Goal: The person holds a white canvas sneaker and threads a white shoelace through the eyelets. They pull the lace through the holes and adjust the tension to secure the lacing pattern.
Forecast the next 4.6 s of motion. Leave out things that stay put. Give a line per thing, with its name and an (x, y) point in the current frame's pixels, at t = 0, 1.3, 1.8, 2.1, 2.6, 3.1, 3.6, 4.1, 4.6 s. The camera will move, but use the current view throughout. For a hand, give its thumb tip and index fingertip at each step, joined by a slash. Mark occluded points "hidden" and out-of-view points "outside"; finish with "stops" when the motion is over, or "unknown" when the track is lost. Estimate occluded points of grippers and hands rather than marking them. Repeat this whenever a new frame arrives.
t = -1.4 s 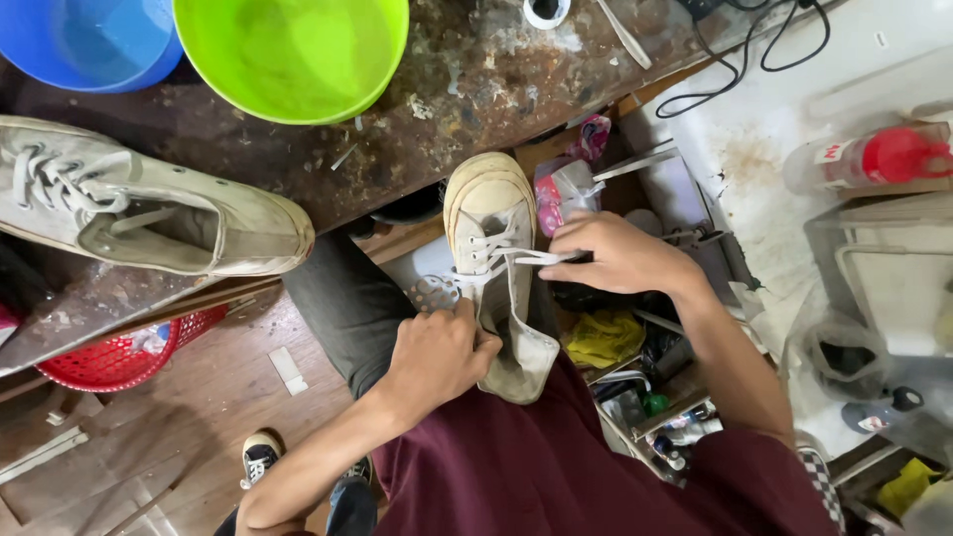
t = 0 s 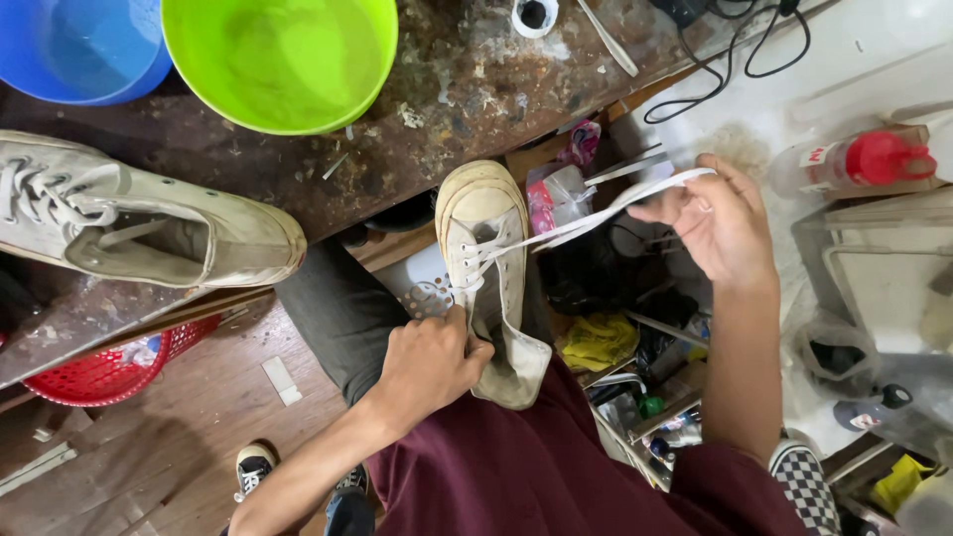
white shoelace: (573, 228) (493, 269) (485, 269) (483, 261) (493, 258) (458, 255) (516, 224) (469, 263) (507, 228)
left hand: (473, 353)/(457, 353) (454, 270)/(474, 245) (466, 243)/(491, 255) (469, 241)/(485, 259) (475, 239)/(492, 257) (472, 246)/(491, 245) (472, 252)/(484, 249) (475, 242)/(488, 245) (473, 250)/(481, 253)
right hand: (685, 184)/(701, 210) (511, 262)/(518, 277) (493, 284)/(477, 282) (473, 294)/(490, 303) (492, 280)/(483, 255) (472, 278)/(477, 281) (548, 191)/(555, 187) (482, 272)/(486, 282) (554, 185)/(552, 182)

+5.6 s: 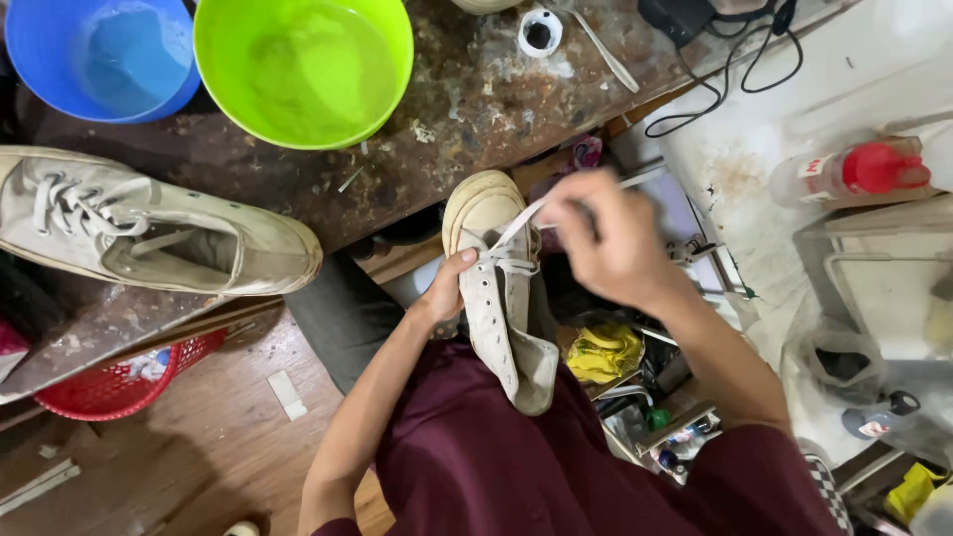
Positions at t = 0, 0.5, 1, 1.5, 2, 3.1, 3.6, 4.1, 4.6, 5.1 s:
white shoelace: (517, 229) (561, 259) (503, 254) (503, 254) (536, 245) (587, 220) (583, 227) (607, 231) (665, 213) (610, 248)
left hand: (485, 247)/(497, 256) (483, 249)/(491, 260) (480, 248)/(503, 262) (478, 243)/(502, 258) (476, 228)/(516, 239) (453, 215)/(530, 232) (458, 212)/(513, 212) (454, 211)/(532, 233) stops
right hand: (556, 216)/(552, 210) (585, 349)/(573, 355) (516, 279)/(516, 260) (518, 265)/(517, 260) (568, 268)/(591, 264) (654, 243)/(637, 230) (660, 160)/(639, 185) (715, 258)/(713, 269) (914, 146)/(859, 214) (716, 318)/(708, 312)

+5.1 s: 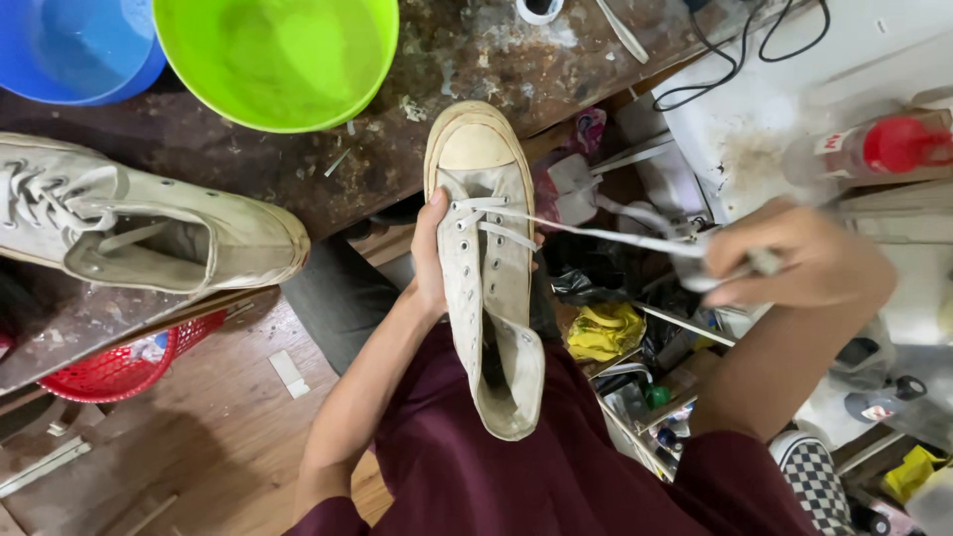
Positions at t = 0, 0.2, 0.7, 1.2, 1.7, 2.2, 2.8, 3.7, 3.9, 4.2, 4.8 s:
white shoelace: (610, 235) (543, 232) (484, 217) (464, 206) (476, 209) (479, 212) (486, 206) (500, 210) (463, 213) (537, 284) (489, 198)
left hand: (441, 201)/(527, 215) (444, 198)/(520, 215) (443, 181)/(493, 177) (436, 192)/(481, 187) (442, 185)/(491, 187) (443, 187)/(502, 189) (439, 190)/(512, 198) (441, 191)/(517, 203) (442, 184)/(489, 195) (447, 185)/(492, 196) (438, 192)/(508, 189)
right hand: (722, 311)/(714, 304) (605, 316)/(591, 304) (488, 227)/(491, 229) (479, 221)/(487, 224) (491, 211)/(471, 210) (477, 197)/(480, 199) (495, 180)/(501, 178) (484, 166)/(486, 145) (449, 228)/(449, 206) (471, 207)/(462, 201) (505, 151)/(503, 150)

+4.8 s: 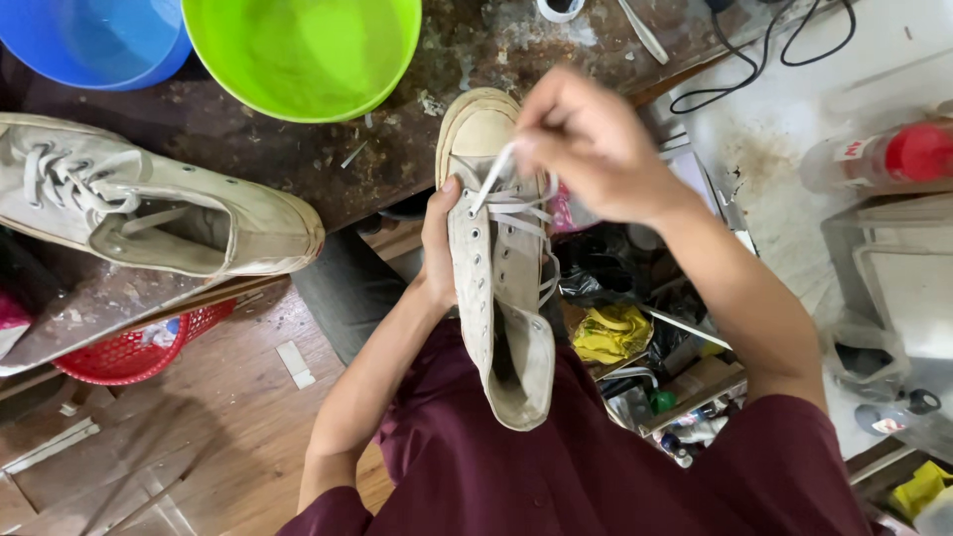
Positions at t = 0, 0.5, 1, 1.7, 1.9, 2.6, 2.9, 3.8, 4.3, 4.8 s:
white canvas sneaker: (494, 261) (495, 261) (492, 262) (481, 270) (477, 275) (463, 295) (459, 294) (461, 290) (455, 283) (452, 281)
white shoelace: (506, 195) (505, 173) (532, 163) (501, 191) (512, 184) (515, 236) (513, 230) (518, 225) (557, 217) (619, 205)
left hand: (454, 188)/(523, 187) (446, 185)/(523, 190) (447, 190)/(530, 198) (474, 232)/(479, 235) (472, 233)/(491, 226) (480, 255)/(506, 238) (476, 252)/(500, 230) (489, 263)/(481, 272) (473, 258)/(479, 268) (470, 255)/(476, 263)
right hand: (524, 148)/(522, 148) (523, 147)/(509, 127) (602, 81)/(635, 95) (538, 129)/(532, 140) (549, 98)/(549, 89) (512, 145)/(506, 140) (529, 187)/(530, 190) (550, 228)/(542, 227) (745, 135)/(730, 138) (905, 113)/(890, 156)

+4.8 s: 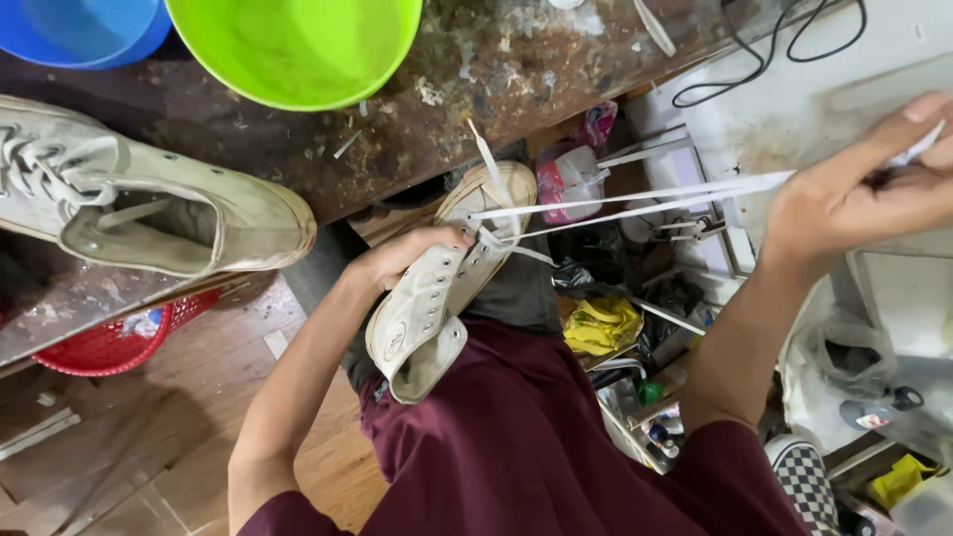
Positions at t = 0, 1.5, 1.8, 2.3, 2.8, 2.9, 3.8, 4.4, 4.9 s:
white canvas sneaker: (448, 277) (447, 273) (447, 276) (450, 272) (456, 269) (454, 266) (449, 257) (453, 258) (450, 266)
white shoelace: (625, 204) (500, 219) (510, 207) (522, 207) (520, 222) (518, 217) (587, 248) (543, 244) (657, 196)
left hand: (468, 250)/(473, 258) (485, 229)/(478, 249) (497, 242)/(485, 260) (516, 248)/(503, 249) (509, 233)/(503, 223) (504, 236)/(497, 231) (496, 225)/(479, 228) (496, 223)/(483, 224) (480, 227)/(478, 236)
right hand: (926, 119)/(907, 162) (485, 231)/(480, 219) (525, 179)/(521, 177) (558, 207)/(553, 197) (521, 251)/(531, 239) (515, 248)/(528, 242) (659, 272)/(654, 275) (558, 270)/(554, 273) (659, 219)/(648, 233)

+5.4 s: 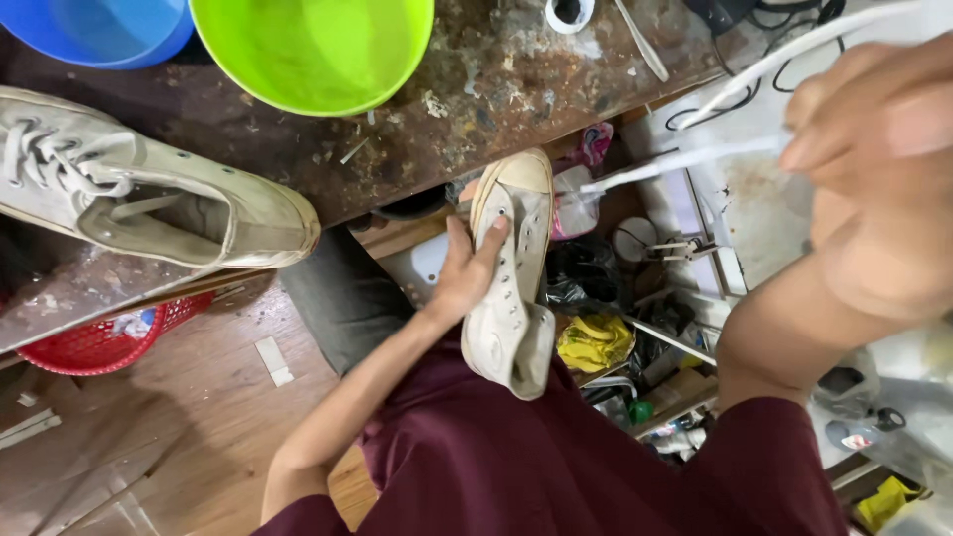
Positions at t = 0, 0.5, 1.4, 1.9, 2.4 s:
white shoelace: (759, 127) (729, 52) (479, 58) (606, 32) (606, 47)
left hand: (505, 226)/(474, 224) (498, 235)/(472, 226) (459, 85)/(486, 102) (559, 152)/(475, 46) (469, 94)/(509, 52)
right hand: (901, 166)/(850, 153) (937, 21)/(893, 43) (503, 180)/(537, 148) outside/(703, 15) outside

